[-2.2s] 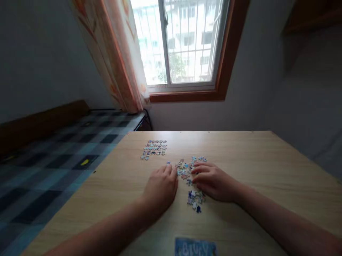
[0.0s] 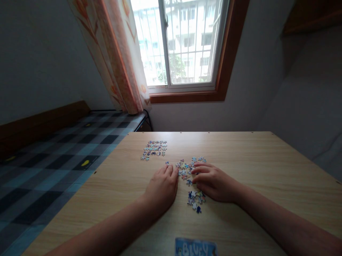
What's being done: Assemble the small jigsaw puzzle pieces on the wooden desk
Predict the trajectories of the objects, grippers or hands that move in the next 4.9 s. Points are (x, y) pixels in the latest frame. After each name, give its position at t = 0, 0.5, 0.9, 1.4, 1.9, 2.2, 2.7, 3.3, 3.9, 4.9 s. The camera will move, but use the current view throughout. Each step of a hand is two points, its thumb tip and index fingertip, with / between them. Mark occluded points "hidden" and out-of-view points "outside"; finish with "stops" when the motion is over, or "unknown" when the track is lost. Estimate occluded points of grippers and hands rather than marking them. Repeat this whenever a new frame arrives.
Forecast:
light blue puzzle piece: (167, 163) (164, 162) (156, 161) (154, 159) (154, 158) (153, 159) stops
blue patterned puzzle piece: (189, 183) (189, 183) (189, 183) (189, 183) (189, 183) (189, 183) (189, 183) (189, 183) (189, 183) (161, 161)
left hand: (176, 179)/(179, 170) (177, 179)/(178, 172) (168, 173)/(166, 172) (166, 175)/(163, 169) (166, 170)/(159, 159) (164, 168)/(156, 162) (164, 171)/(156, 163) (165, 168)/(156, 160) (180, 183)/(186, 179) (156, 167)/(159, 167)

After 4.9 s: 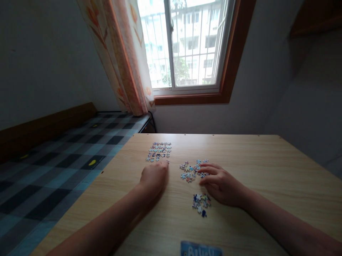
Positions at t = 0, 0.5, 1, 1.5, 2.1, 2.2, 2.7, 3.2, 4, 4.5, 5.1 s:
left hand: (161, 168)/(164, 168) (158, 174)/(163, 163) (162, 168)/(161, 163) (163, 170)/(162, 165) (164, 169)/(161, 166) (164, 169)/(162, 166) (165, 169)/(162, 162) (173, 172)/(172, 174) (174, 172)/(173, 173) stops

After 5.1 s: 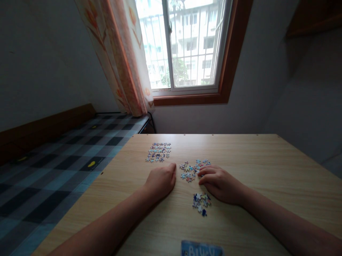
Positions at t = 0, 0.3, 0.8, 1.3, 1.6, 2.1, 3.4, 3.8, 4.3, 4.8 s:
pile of loose puzzle pieces: (193, 170) (193, 170) (193, 170) (193, 170) (193, 170) (197, 170) (200, 180) stops
left hand: (175, 172)/(174, 172) (175, 171)/(174, 172) (175, 171)/(174, 170) (175, 171)/(174, 171) (178, 173)/(180, 166) (187, 181)/(187, 165) (179, 174)/(182, 173) (185, 184)/(187, 186) (184, 186)/(193, 188) (180, 176)/(185, 180)
right hand: (206, 183)/(200, 188) (206, 183)/(199, 188) (206, 183)/(200, 189) (206, 183)/(200, 188) (211, 167)/(204, 164) (211, 166)/(203, 161) (213, 169)/(206, 162) (207, 191)/(205, 190) (208, 197)/(205, 194) (208, 195)/(210, 195)

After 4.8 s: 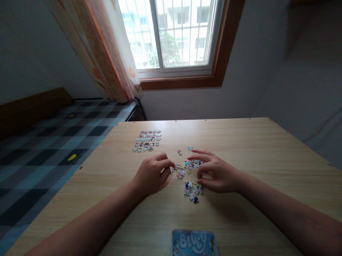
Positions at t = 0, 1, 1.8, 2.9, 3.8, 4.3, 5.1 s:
pale lilac puzzle piece: hidden hidden hidden hidden hidden (173, 169) (165, 157)
left hand: (169, 166)/(176, 169) (186, 186)/(191, 184) (186, 185)/(190, 184) (184, 184)/(185, 184) (189, 196)/(186, 193) (175, 167)/(174, 171) (161, 170)/(160, 175)
right hand: (199, 182)/(201, 182) (205, 183)/(195, 182) (201, 169)/(193, 167) (204, 176)/(198, 178) (200, 187)/(197, 183) (205, 167)/(199, 172) (204, 163)/(201, 171)

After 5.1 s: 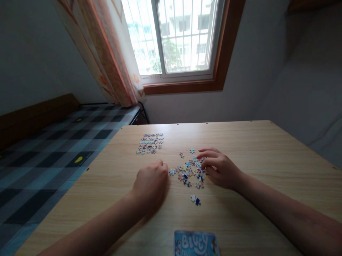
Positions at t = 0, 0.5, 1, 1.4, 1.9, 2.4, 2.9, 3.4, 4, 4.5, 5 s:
pale lilac puzzle piece: (168, 159) (164, 153) (160, 155) stops
dark blue puzzle piece: (198, 202) (198, 202) (198, 202) (198, 202) (198, 202) (198, 202) (194, 197) (194, 196) stops
left hand: (163, 171)/(162, 177) (168, 164)/(165, 163) (166, 166)/(161, 167) (166, 164)/(161, 158) (179, 175)/(179, 173) (192, 202)/(195, 200) (189, 198)/(189, 198) (188, 198)/(189, 197) stops

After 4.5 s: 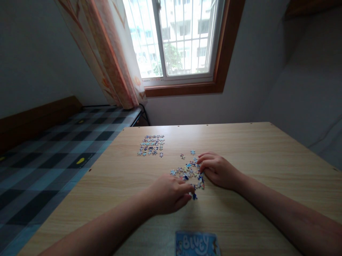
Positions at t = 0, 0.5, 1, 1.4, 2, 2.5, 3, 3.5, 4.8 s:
dark blue puzzle piece: (194, 196) (195, 195) (194, 196) (191, 198) (171, 166) (130, 162) (130, 162) hidden hidden
left hand: (188, 197)/(191, 196) (189, 196)/(191, 196) (189, 197)/(192, 197) (187, 196)/(189, 199) (172, 163)/(175, 166) (133, 156)/(132, 157) (129, 160)/(130, 159) (129, 170)/(130, 168) (187, 186)/(181, 190)
right hand: (206, 169)/(201, 176) (206, 168)/(201, 176) (206, 167)/(201, 175) (205, 166)/(202, 173) (205, 165)/(202, 172) (205, 165)/(203, 173) (205, 165)/(202, 172) (205, 165)/(202, 171) (200, 166)/(193, 153)

